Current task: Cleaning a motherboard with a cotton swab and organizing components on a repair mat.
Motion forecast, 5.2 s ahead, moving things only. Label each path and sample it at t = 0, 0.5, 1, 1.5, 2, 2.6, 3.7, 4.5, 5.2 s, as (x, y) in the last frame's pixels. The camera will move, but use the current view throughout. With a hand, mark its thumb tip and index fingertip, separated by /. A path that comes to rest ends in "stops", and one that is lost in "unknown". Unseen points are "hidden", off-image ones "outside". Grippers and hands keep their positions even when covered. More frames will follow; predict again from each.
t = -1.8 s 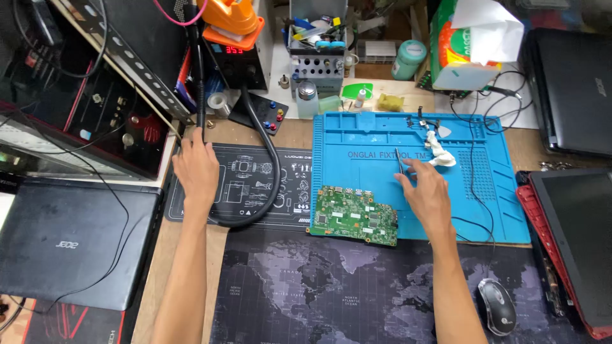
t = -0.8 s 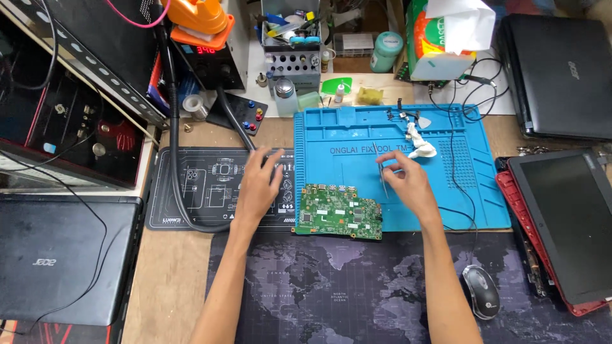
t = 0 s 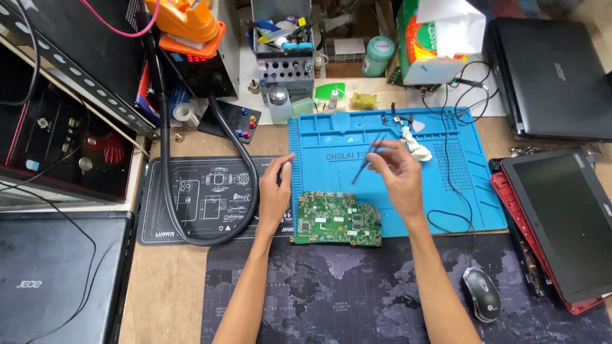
metal tweezers: (367, 161) (310, 94) hidden hidden hidden hidden hidden hidden hidden
crumpled white tissue: (415, 146) (415, 146) (415, 146) (415, 146) (415, 146) (375, 178) (341, 186) (322, 212) (316, 193)
right hand: (367, 155)/(368, 145) (306, 96)/(308, 90) (290, 70)/(289, 67) (301, 84)/(298, 63) (405, 163)/(395, 147) (375, 184)/(372, 177) (353, 202)/(343, 194) (331, 223)/(328, 222) (310, 214)/(313, 200)

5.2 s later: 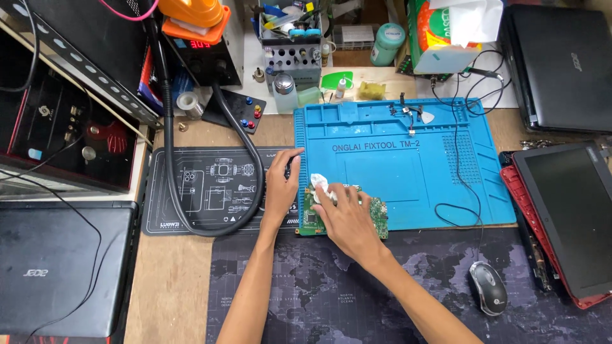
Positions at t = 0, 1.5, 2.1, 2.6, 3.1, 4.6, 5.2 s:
crumpled white tissue: (321, 185) (311, 188) (353, 190) (384, 204) (389, 183) (339, 179) (338, 181)
green motherboard: (342, 212) (342, 212) (342, 212) (344, 213) (366, 201) stops
left hand: (296, 155)/(305, 147) (297, 157)/(306, 148) (297, 166)/(306, 157) (305, 237)/(302, 220) (333, 230)/(328, 216) (332, 228)/(326, 228) (332, 229)/(326, 228)
right hand: (315, 207)/(318, 192) (318, 191)/(315, 190) (357, 200)/(353, 190) (389, 206)/(382, 203) (395, 189)/(391, 182) (335, 187)/(335, 182) (335, 187)/(336, 182)

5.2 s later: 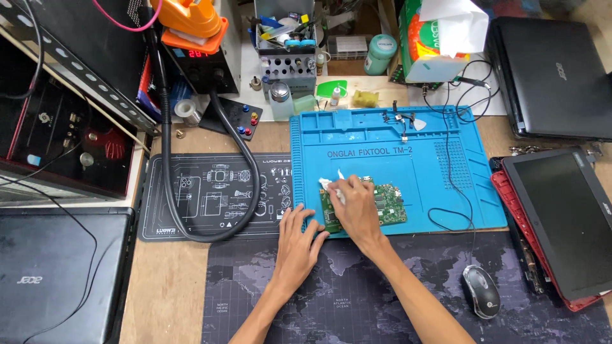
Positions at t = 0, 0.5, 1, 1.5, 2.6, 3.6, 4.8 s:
crumpled white tissue: (331, 184) (335, 178) (333, 181) (335, 182) (349, 188) (342, 194) (338, 202)
right hand: (328, 191)/(330, 186) (333, 182)/(335, 177) (331, 186)/(332, 181) (336, 189)/(334, 184) (348, 192)/(345, 184) (356, 193)/(338, 182) (350, 206)/(334, 198)

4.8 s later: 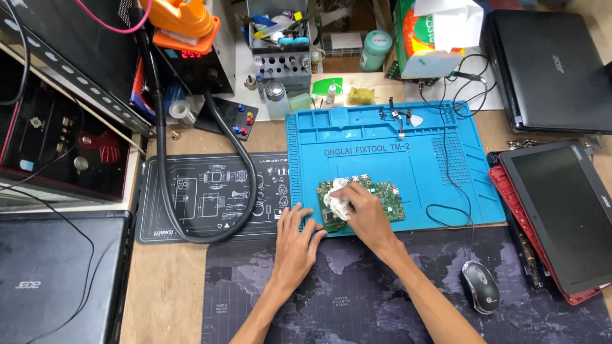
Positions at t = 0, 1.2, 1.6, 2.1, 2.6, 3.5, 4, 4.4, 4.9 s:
crumpled white tissue: (337, 202) (327, 187) (325, 188) (324, 183) (323, 182) (320, 193) (370, 187) (356, 185) (337, 186)
left hand: (322, 230)/(317, 232) (306, 226)/(306, 227) stops
right hand: (348, 205)/(333, 198) (339, 190)/(324, 178) (337, 194)/(322, 185) (334, 186)/(321, 177) (333, 184)/(322, 178) (335, 196)/(324, 191) (380, 193)/(366, 188) (351, 194)/(351, 186) (333, 192)/(337, 186)

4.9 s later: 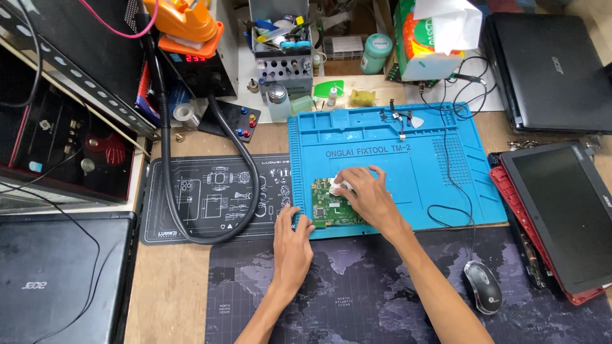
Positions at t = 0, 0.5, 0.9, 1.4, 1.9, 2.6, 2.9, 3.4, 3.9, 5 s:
crumpled white tissue: (338, 186) (327, 189) (331, 180) (321, 190) (337, 182) (356, 184) (333, 187) (339, 197) (396, 194) (403, 198)
right hand: (334, 193)/(338, 186) (331, 191)/(322, 185) (328, 182)/(326, 172) (321, 194)/(315, 181) (333, 185)/(333, 175) (358, 190)/(352, 174) (338, 192)/(331, 184) (340, 202)/(333, 193) (394, 192)/(391, 188) (399, 196)/(397, 189)

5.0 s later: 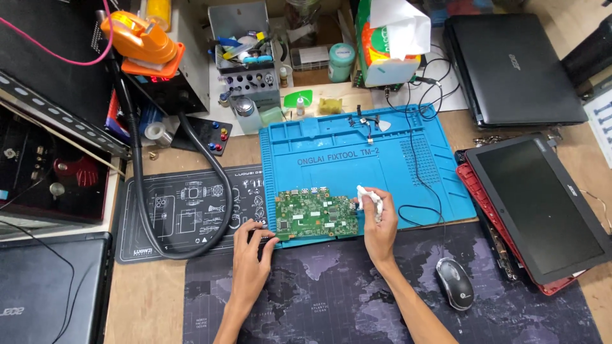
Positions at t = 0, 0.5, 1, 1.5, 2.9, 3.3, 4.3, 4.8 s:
crumpled white tissue: (370, 200) (362, 182) (328, 139) (324, 137) (310, 131) (316, 131) (294, 169) (344, 136)
left hand: (274, 241)/(274, 238) (268, 173)/(272, 182) (267, 169)/(273, 177) (270, 169)/(275, 176) (272, 177)/(276, 159) (273, 174)/(277, 157) (262, 171)/(269, 153) (267, 171)/(275, 157)
right hand: (366, 198)/(364, 191) (353, 180)/(354, 174) (327, 145)/(328, 141) (325, 142)/(322, 142) (310, 130)/(305, 128) (315, 135)/(311, 131) (297, 171)/(293, 173) (344, 142)/(342, 137)

